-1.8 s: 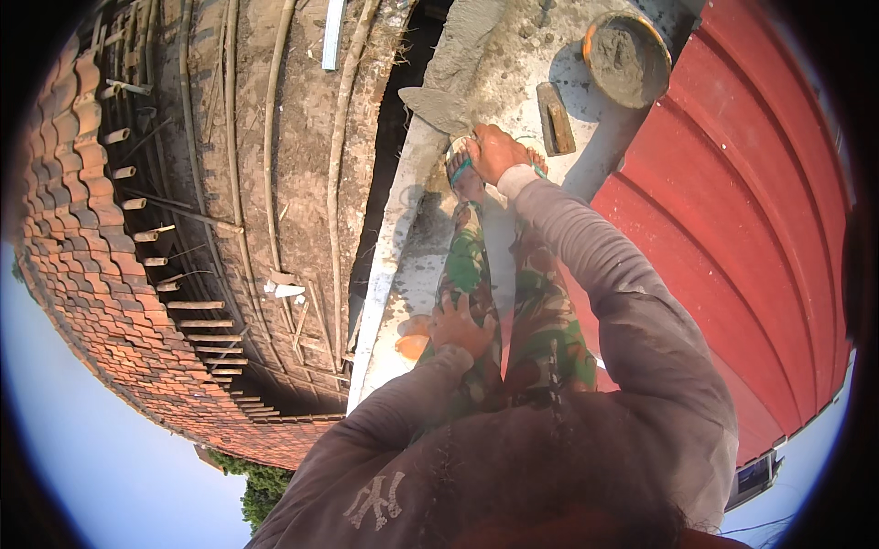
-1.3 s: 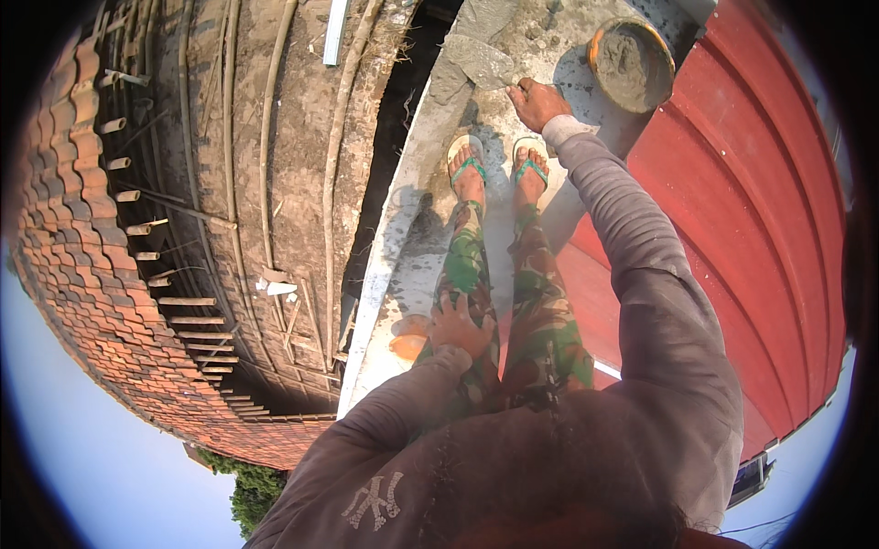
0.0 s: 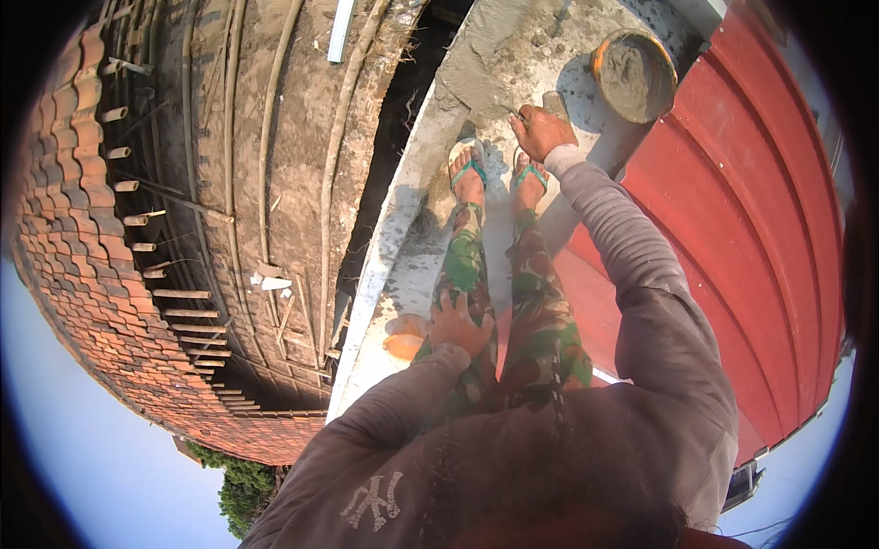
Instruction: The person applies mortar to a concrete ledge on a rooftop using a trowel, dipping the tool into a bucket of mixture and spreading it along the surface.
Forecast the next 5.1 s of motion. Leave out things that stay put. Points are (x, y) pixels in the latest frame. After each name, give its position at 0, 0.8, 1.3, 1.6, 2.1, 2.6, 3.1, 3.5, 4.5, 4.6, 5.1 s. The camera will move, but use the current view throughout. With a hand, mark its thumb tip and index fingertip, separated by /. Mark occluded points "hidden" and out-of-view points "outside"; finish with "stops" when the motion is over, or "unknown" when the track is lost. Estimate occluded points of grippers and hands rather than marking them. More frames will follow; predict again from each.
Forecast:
metal trowel with yellow handle: (483, 96) (450, 91) (497, 60) (578, 19) (624, 79) (578, 81) (478, 105) (520, 40) (531, 33) stops
right hand: (517, 119)/(526, 116) (489, 92)/(486, 86) (529, 78)/(539, 69) (591, 51)/(604, 50) (620, 99)/(626, 105) (576, 111)/(575, 116) (492, 131)/(486, 142) (545, 70)/(554, 63) (567, 59)/(578, 53) (568, 58)/(578, 53) (567, 52)/(577, 45)

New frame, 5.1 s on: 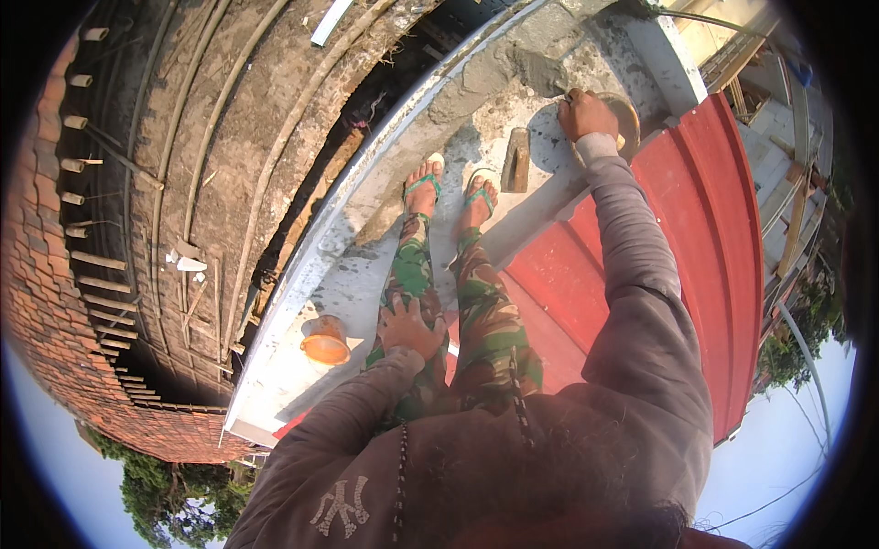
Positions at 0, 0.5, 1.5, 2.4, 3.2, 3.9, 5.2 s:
metal trowel with yellow handle: (543, 74) (513, 79) (444, 145) (396, 150) (454, 137) (465, 136) (467, 121)
right hand: (565, 104)/(573, 100) (541, 109)/(549, 104) (471, 171)/(482, 169) (438, 167)/(440, 159) (473, 168)/(479, 164) (476, 129)/(459, 138) (475, 124)/(460, 132)

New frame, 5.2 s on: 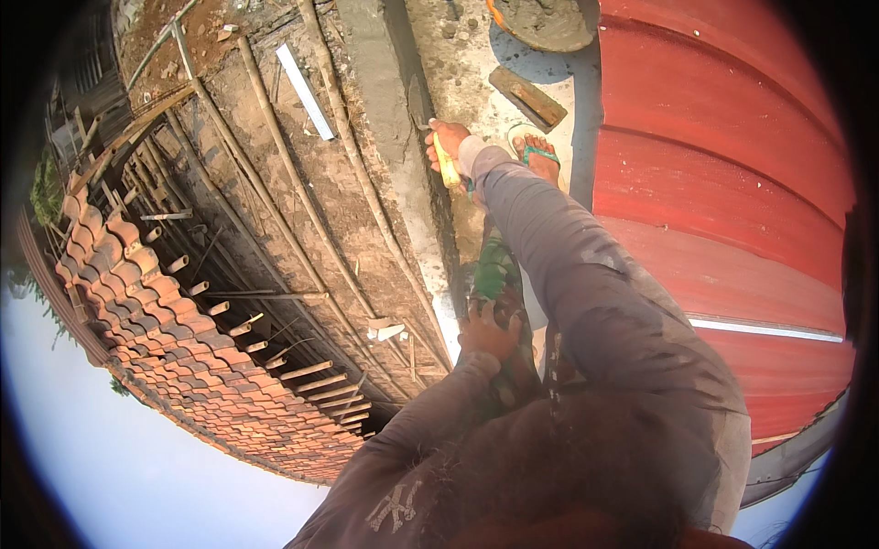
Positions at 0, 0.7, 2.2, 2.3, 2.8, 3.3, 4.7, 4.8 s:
metal trowel with yellow handle: (426, 128) (527, 116) outside outside outside (429, 8) outside outside
left hand: (517, 319)/(489, 301) (514, 303)/(477, 286) (525, 305)/(496, 294) (526, 304)/(497, 294) (415, 260)/(411, 256) (396, 209)/(402, 205) stops
right hand: (435, 123)/(431, 141) (540, 152)/(536, 153) (406, 26)/(418, 21) (436, 24)/(440, 25) (450, 16)/(466, 13) (435, 25)/(436, 24) outside outside

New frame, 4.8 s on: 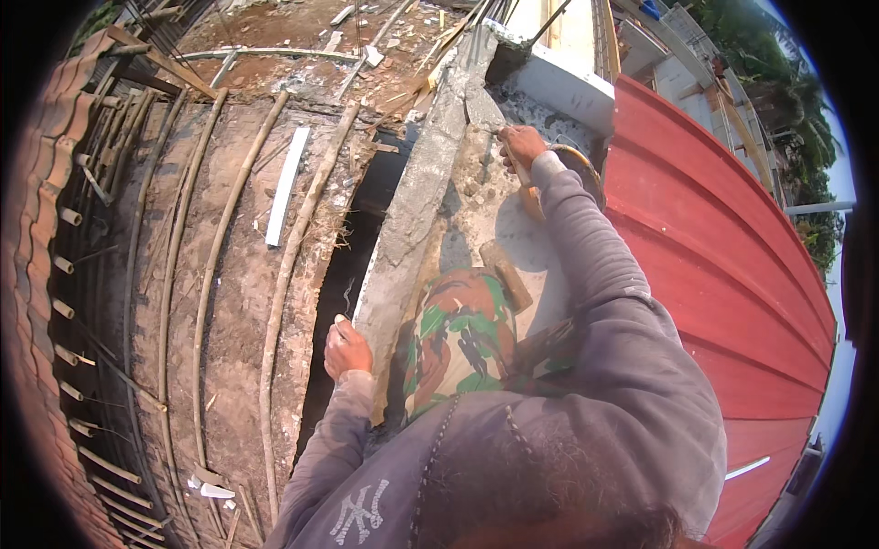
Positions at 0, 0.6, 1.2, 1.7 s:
metal trowel with yellow handle: (486, 111) (536, 160) (557, 207) (557, 207)
wooden plastering float: (507, 274) (507, 274) (498, 260) (499, 222)
right hand: (501, 130)/(497, 140) (543, 185)/(536, 191) (502, 277)/(518, 270) (495, 232)/(506, 225)

